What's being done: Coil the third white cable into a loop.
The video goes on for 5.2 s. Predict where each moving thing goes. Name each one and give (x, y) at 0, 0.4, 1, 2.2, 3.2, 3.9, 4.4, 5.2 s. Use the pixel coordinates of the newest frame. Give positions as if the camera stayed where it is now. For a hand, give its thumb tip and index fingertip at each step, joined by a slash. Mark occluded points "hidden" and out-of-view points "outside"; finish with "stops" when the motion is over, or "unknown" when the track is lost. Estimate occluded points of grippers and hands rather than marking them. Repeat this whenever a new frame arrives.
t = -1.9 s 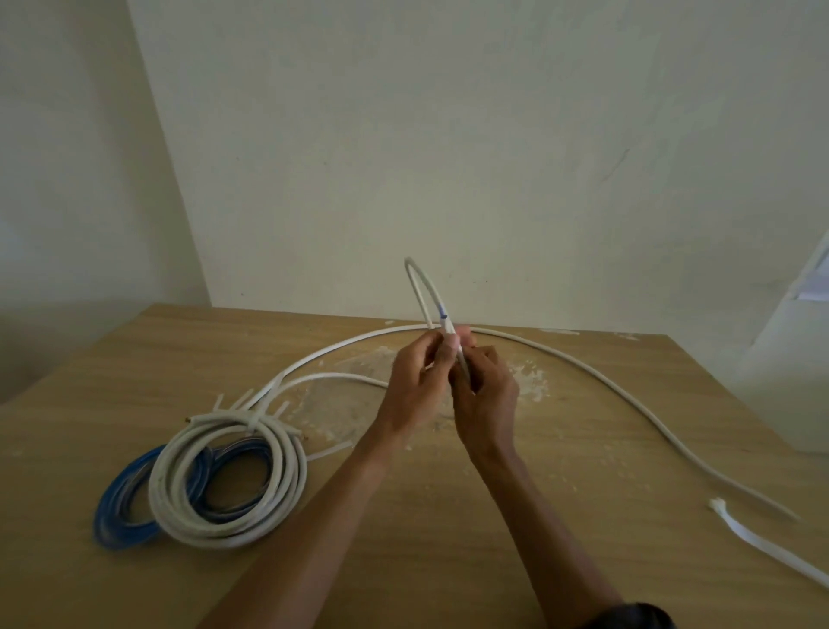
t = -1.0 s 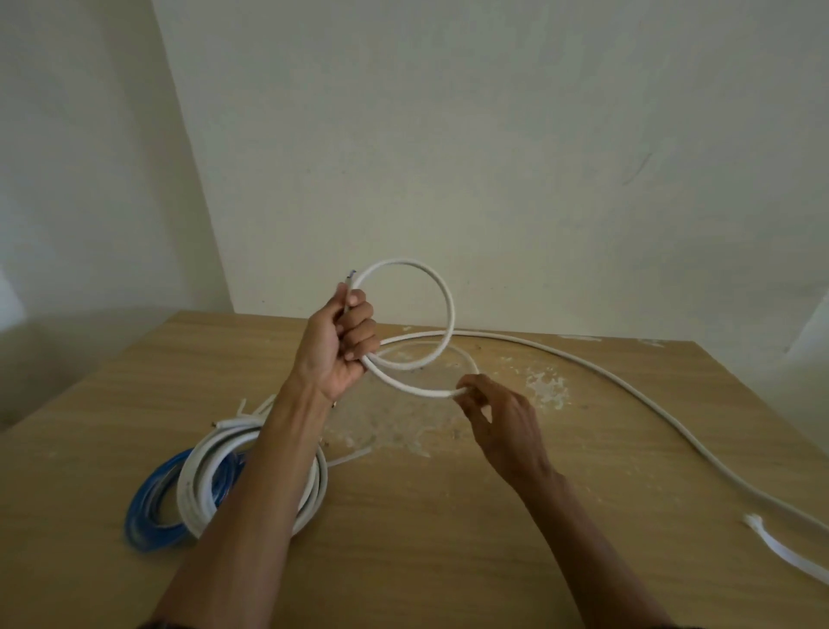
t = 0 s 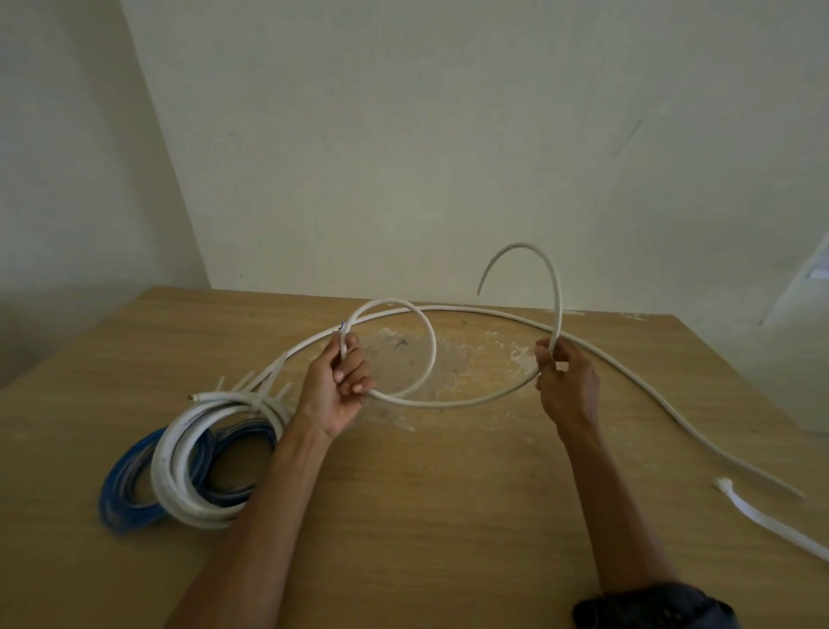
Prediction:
white cable: (421, 370) (423, 377) (432, 378) (396, 333) (449, 369) (431, 410) (434, 402) (444, 413)
left hand: (340, 336)/(356, 342) (344, 335)/(360, 358) (369, 340)/(394, 363) (375, 290)/(395, 313) (393, 330)/(389, 368) (405, 334)/(403, 390) (437, 338)/(427, 385) (459, 333)/(441, 327)
right hand: (543, 349)/(538, 347) (563, 337)/(532, 341) (507, 318)/(493, 314) (412, 375)/(418, 368) (517, 334)/(503, 327) (445, 368)/(434, 336) (456, 370)/(449, 343) (453, 373)/(452, 365)

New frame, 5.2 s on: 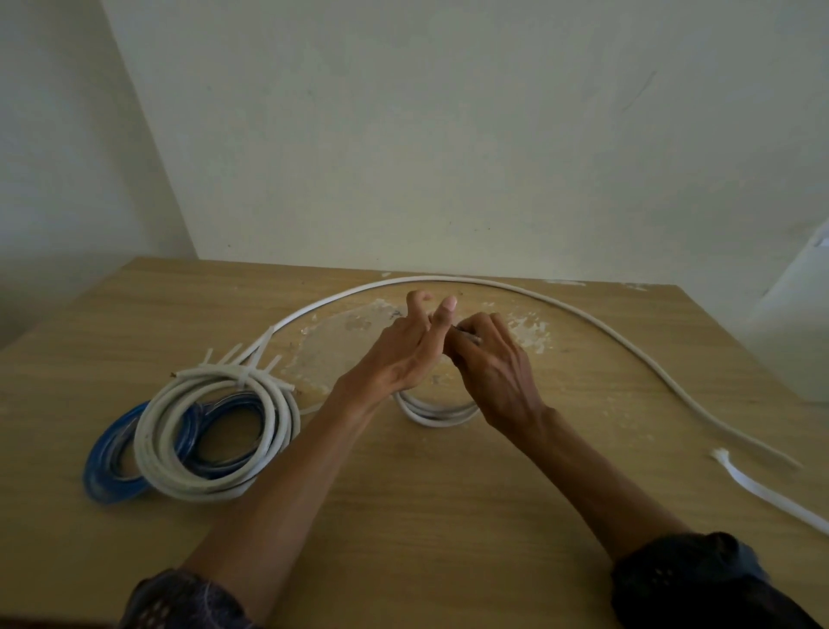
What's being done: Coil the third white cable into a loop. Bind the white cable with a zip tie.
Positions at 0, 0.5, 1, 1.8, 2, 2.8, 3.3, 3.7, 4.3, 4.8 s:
white cable: (438, 385) (440, 385) (454, 386) (449, 380) (445, 382) (558, 417) (565, 424) (515, 397) (484, 383) (490, 390)
white zip tie: hidden hidden hidden hidden hidden hidden hidden hidden (495, 355) (483, 320)
left hand: (453, 302)/(435, 297) (436, 324)/(442, 318) (444, 328)/(442, 343) (426, 318)/(435, 346) (426, 320)/(432, 350) (549, 342)/(540, 385) (545, 353)/(535, 389) (481, 332)/(481, 368) (450, 322)/(463, 357) (472, 324)/(487, 351)
right hand: (447, 344)/(446, 336) (441, 354)/(437, 317) (471, 325)/(459, 347) (450, 348)/(458, 333) (450, 349)/(458, 337) (553, 379)/(557, 358) (697, 456)/(715, 452) (639, 326)/(643, 323) (487, 363)/(499, 355) (499, 357)/(511, 341)

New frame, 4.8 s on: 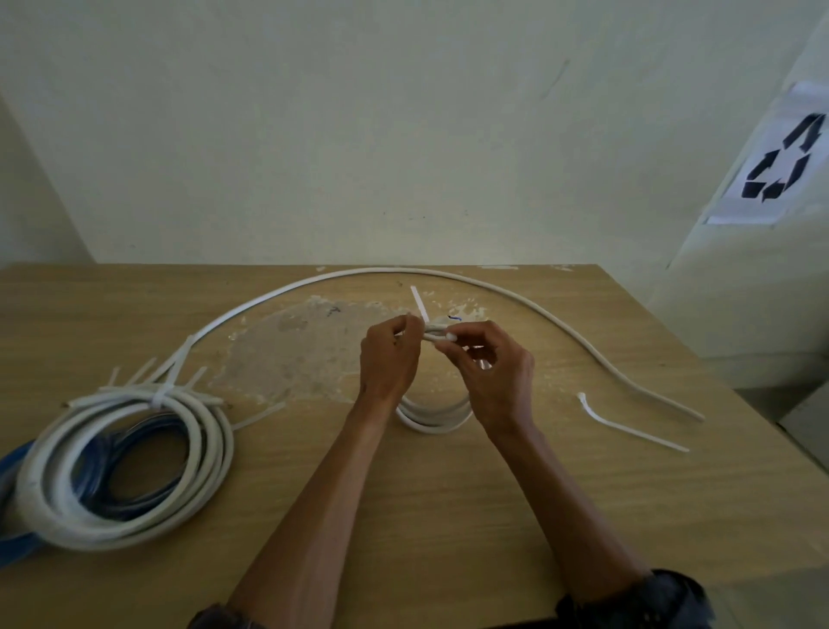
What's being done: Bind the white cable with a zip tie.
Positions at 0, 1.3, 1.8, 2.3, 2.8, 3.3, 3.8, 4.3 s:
white cable: (434, 381) (449, 382) (450, 377) (445, 375) (443, 376) (388, 408) (386, 417) (384, 417)
white zip tie: (422, 311) (460, 314) (462, 309) (459, 313) (454, 325) (393, 345) (391, 353) (387, 354)
left hand: (412, 316)/(428, 342) (461, 314)/(466, 307) (459, 317)/(458, 292) (458, 315)/(452, 311) (457, 311)/(452, 314) (395, 329)/(399, 344) (396, 338)/(401, 346) (385, 339)/(391, 344)
right hand: (441, 347)/(451, 331) (461, 314)/(469, 309) (459, 320)/(464, 307) (465, 316)/(474, 306) (457, 308)/(460, 304) (392, 320)/(394, 321) (389, 327)/(390, 331) (394, 337)/(389, 338)

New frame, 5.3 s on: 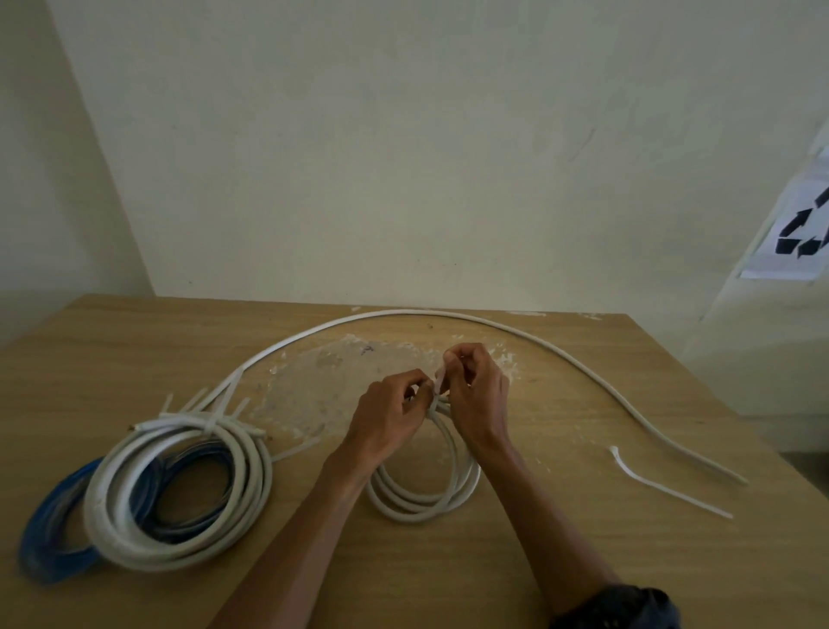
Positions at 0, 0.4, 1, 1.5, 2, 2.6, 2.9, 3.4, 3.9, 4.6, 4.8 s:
white cable: (425, 464) (423, 460) (396, 446) (407, 438) (418, 446) (427, 453) (429, 454) (430, 465) (406, 440) (260, 439) (191, 452)
white zip tie: (439, 385) (434, 379) (398, 359) (404, 360) (421, 357) (425, 354) (426, 357) (429, 373) (391, 361) (258, 353) (197, 369)
left hand: (431, 382)/(438, 391) (430, 377)/(438, 386) (387, 364)/(398, 404) (394, 363)/(406, 395) (409, 365)/(420, 387) (412, 368)/(422, 410) (414, 374)/(420, 413) (418, 386)/(419, 424) (385, 374)/(399, 410) (235, 357)/(228, 381) (170, 381)/(160, 405)
right hand: (451, 357)/(447, 360) (440, 361)/(433, 364) (399, 432)/(407, 372) (414, 392)/(410, 376) (424, 370)/(413, 368) (426, 366)/(421, 370) (428, 370)/(422, 376) (432, 391)/(421, 394) (410, 394)/(411, 382) (269, 372)/(275, 393) (199, 385)/(217, 413)

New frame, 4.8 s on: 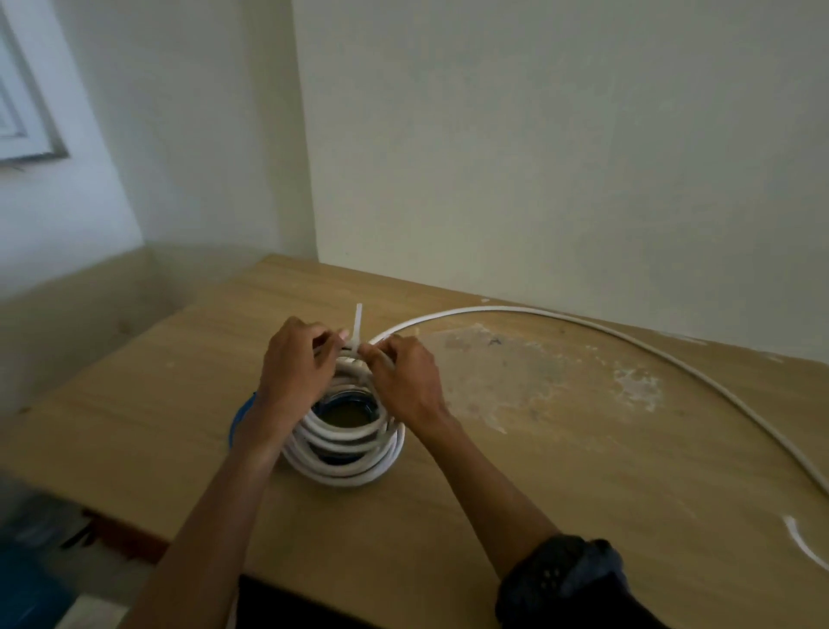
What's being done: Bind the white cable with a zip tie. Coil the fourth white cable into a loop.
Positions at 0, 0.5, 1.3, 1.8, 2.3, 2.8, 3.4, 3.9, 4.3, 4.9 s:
white cable: (347, 396) (466, 447) stops
white zip tie: (356, 328) (562, 412) stops
white cable: (602, 331) (602, 331) (620, 317) (621, 287) (618, 285) (643, 293) (667, 349) (672, 352) (666, 349) (626, 332)
left hand: (342, 333)/(330, 351) (370, 308)/(360, 304) (385, 304)/(382, 291) (407, 259)/(412, 254) (456, 260)/(462, 254) (454, 272)/(470, 270) (529, 342)/(516, 372) (557, 377)/(522, 398) (564, 382)/(549, 393) (577, 371)/(546, 393)
right hand: (363, 341)/(371, 368) (428, 344)/(418, 363) (478, 371)/(473, 381) (483, 372)/(477, 377) (484, 335)/(470, 346) (481, 355)/(469, 327) (523, 348)/(528, 346) (565, 364)/(548, 385) (605, 354)/(578, 382) (767, 428)/(765, 422)

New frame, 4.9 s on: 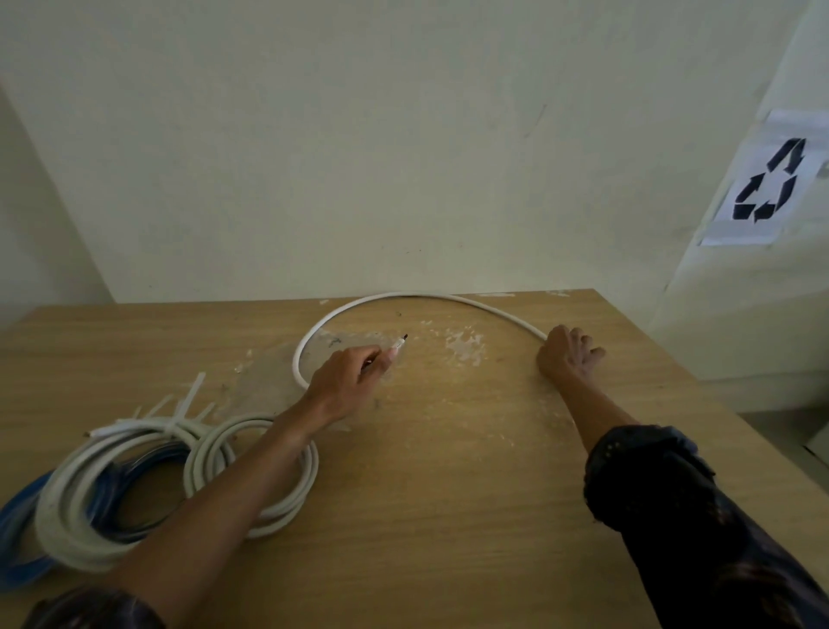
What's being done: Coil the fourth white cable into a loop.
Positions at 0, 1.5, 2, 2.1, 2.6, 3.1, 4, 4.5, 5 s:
white cable: (460, 300) (327, 306) (335, 330) (337, 332) (330, 359) (331, 346) (353, 370) (378, 361) (396, 351)
left hand: (394, 351)/(372, 380) (257, 277)/(246, 276) (242, 287)/(234, 290) (251, 292)/(246, 301) (253, 320)/(272, 321) (249, 303)/(262, 309) (264, 330)/(278, 325) (286, 320)/(303, 357) (331, 307)/(333, 352)
right hand: (556, 352)/(556, 347) (360, 308)/(358, 299) (398, 342)/(394, 335) (404, 344)/(398, 336) (337, 380)/(354, 376) (421, 375)/(430, 368) (467, 361)/(459, 359) (454, 310)/(453, 303) (460, 242)/(433, 290)

